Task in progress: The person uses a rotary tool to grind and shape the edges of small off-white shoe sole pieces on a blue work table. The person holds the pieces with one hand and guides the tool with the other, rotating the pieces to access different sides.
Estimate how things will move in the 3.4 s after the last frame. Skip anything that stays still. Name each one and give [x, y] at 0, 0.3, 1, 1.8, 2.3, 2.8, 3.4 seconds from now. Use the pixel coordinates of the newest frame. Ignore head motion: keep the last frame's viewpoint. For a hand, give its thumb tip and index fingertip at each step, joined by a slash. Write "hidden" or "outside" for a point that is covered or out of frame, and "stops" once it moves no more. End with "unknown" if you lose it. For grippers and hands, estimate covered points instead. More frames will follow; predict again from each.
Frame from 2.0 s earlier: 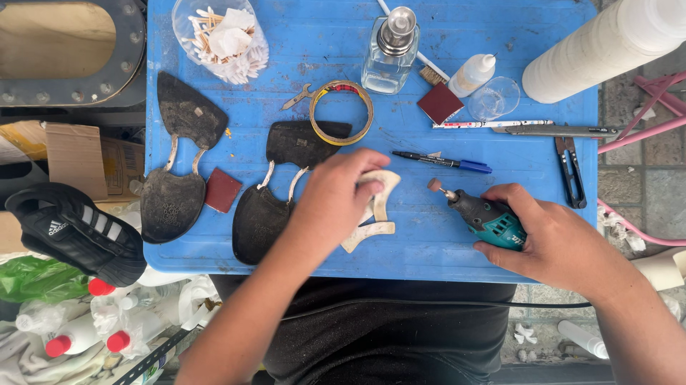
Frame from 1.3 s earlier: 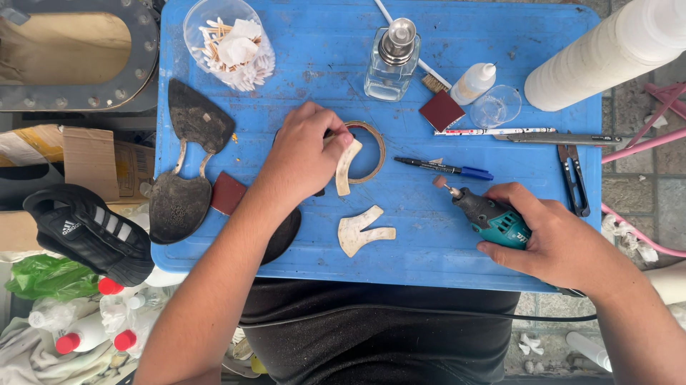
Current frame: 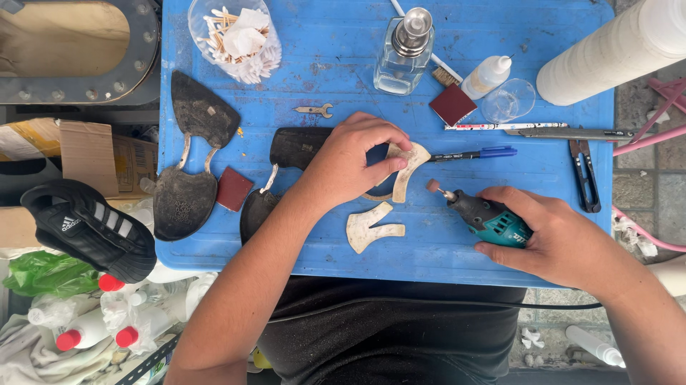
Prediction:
teal and black rotary tool: [494, 222] [482, 213] [486, 211] [480, 209] [479, 216] [479, 214] [525, 236]
off-white forked sole piece: [406, 166] [402, 163] [410, 168] [410, 168] [411, 168] [410, 169] [371, 157]
left hand: [409, 165]/[408, 148] [402, 160]/[404, 149] [409, 167]/[413, 154] [410, 161]/[415, 151] [411, 160]/[415, 152] [413, 159]/[414, 150] [377, 154]/[372, 150]
right hand: [474, 254]/[475, 198] [464, 243]/[465, 185] [465, 241]/[469, 181] [459, 236]/[468, 183] [463, 243]/[459, 185] [461, 240]/[456, 182] [509, 251]/[499, 202]

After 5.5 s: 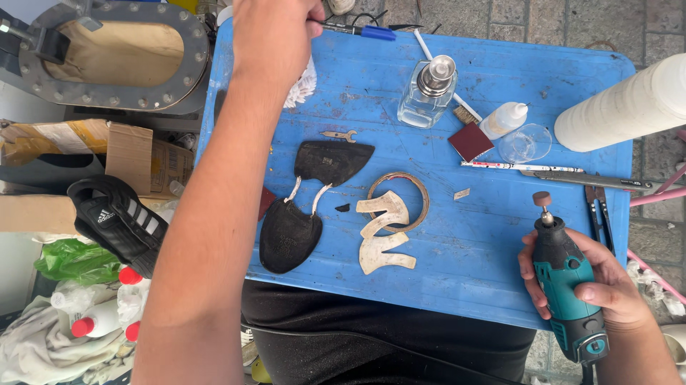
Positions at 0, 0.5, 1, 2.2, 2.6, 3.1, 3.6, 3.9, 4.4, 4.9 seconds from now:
teal and black rotary tool: [564, 280] [559, 286] [558, 285] [520, 278] [506, 262] [498, 252] [489, 255] [489, 256] [489, 255] [492, 250]
off-white forked sole piece: [386, 212] [386, 212] [386, 212] [420, 192] [428, 190] stops
black marker with blue cap: [345, 28] [313, 66] stops
left hand: [316, 14]/[317, 13] [281, 28]/[285, 29] [335, 41]/[334, 37] [424, 175]/[433, 183] [428, 184]/[440, 187] stops
right hand: [583, 292]/[529, 242] [574, 295]/[518, 245] [571, 292]/[517, 242] [509, 300]/[494, 242] [485, 289]/[479, 229] [474, 275]/[470, 211] [469, 277]/[461, 215] [470, 279]/[461, 217] [470, 280]/[461, 217] [471, 275]/[467, 214]

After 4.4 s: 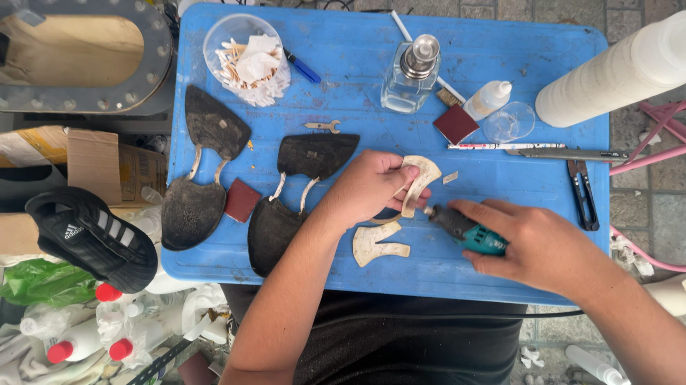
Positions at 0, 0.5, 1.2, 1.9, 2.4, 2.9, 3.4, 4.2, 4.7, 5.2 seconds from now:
right hand: [463, 262]/[450, 201] [463, 257]/[454, 197] [460, 256]/[450, 196] [465, 249]/[452, 193] [465, 252]/[454, 198] [466, 254]/[453, 198] [466, 251]/[455, 195] [468, 248]/[461, 194] [462, 257]/[447, 200] [458, 260]/[442, 203]

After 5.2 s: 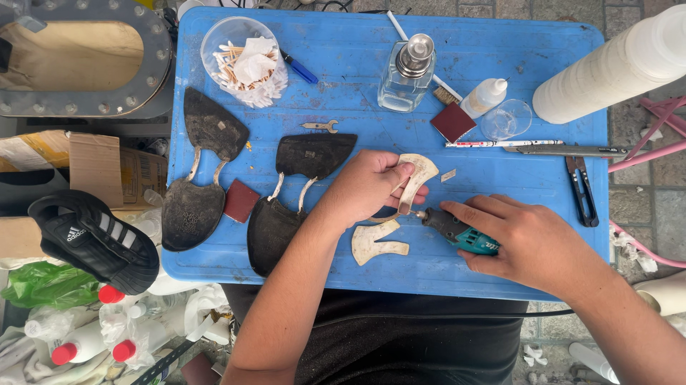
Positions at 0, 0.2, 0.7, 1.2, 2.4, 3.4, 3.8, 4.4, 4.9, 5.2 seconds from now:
teal and black rotary tool: [473, 237] [472, 236] [475, 234] [480, 232] [479, 230] [479, 229] [479, 228] [479, 229] [513, 225] [497, 228]
off-white forked sole piece: [415, 178] [414, 178] [416, 177] [416, 178] [417, 176] [417, 175] [417, 176] [417, 173] [411, 152] [405, 151]
left hand: [411, 164]/[422, 172] [411, 164]/[422, 173] [413, 163]/[425, 174] [413, 164]/[424, 173] [414, 163]/[426, 173] [414, 162]/[426, 172] [414, 162]/[425, 171] [414, 160]/[425, 169] [409, 145]/[413, 155] [413, 154]/[410, 160]
right hand: [458, 258]/[441, 202] [462, 260]/[441, 202] [463, 258]/[443, 199] [465, 257]/[447, 198] [466, 254]/[447, 196] [467, 250]/[449, 192] [471, 251]/[450, 193] [473, 252]/[449, 193] [498, 248]/[498, 193] [486, 248]/[480, 192]

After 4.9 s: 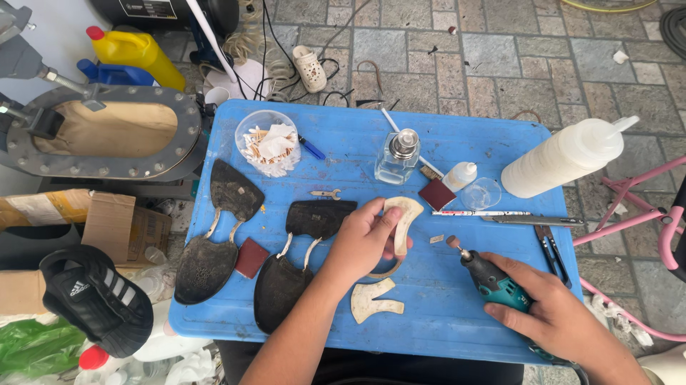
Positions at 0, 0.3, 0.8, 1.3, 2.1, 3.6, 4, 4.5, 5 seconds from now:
teal and black rotary tool: [501, 291] [485, 292] [481, 285] [479, 273] [467, 278] [467, 284] [468, 285] [466, 286] [466, 291]
left hand: [400, 213]/[404, 221] [404, 221]/[401, 226] [412, 228]/[404, 239] [416, 222]/[408, 238] [411, 223]/[407, 237] stops
right hand: [489, 313]/[484, 259] [476, 312]/[467, 258] [466, 311]/[454, 251] [463, 303]/[448, 238] [452, 306]/[437, 244] [447, 312]/[431, 251] [450, 314]/[434, 249] [448, 315]/[430, 252] [448, 318]/[430, 256]

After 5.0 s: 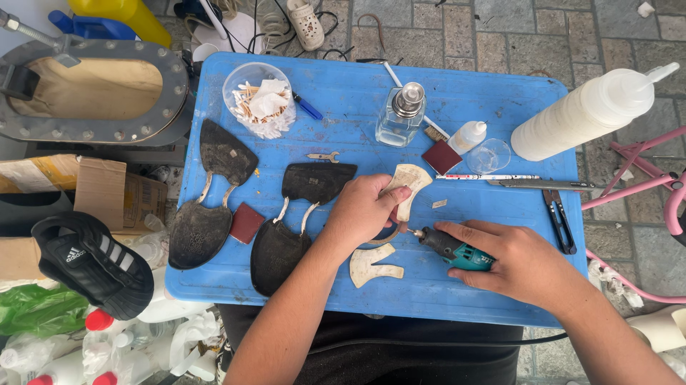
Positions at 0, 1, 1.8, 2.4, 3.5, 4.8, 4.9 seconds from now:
right hand: [448, 281]/[432, 220] [449, 277]/[435, 216] [452, 276]/[438, 212] [450, 279]/[435, 221] [453, 277]/[440, 215] [455, 269]/[446, 211] [454, 271]/[444, 214]

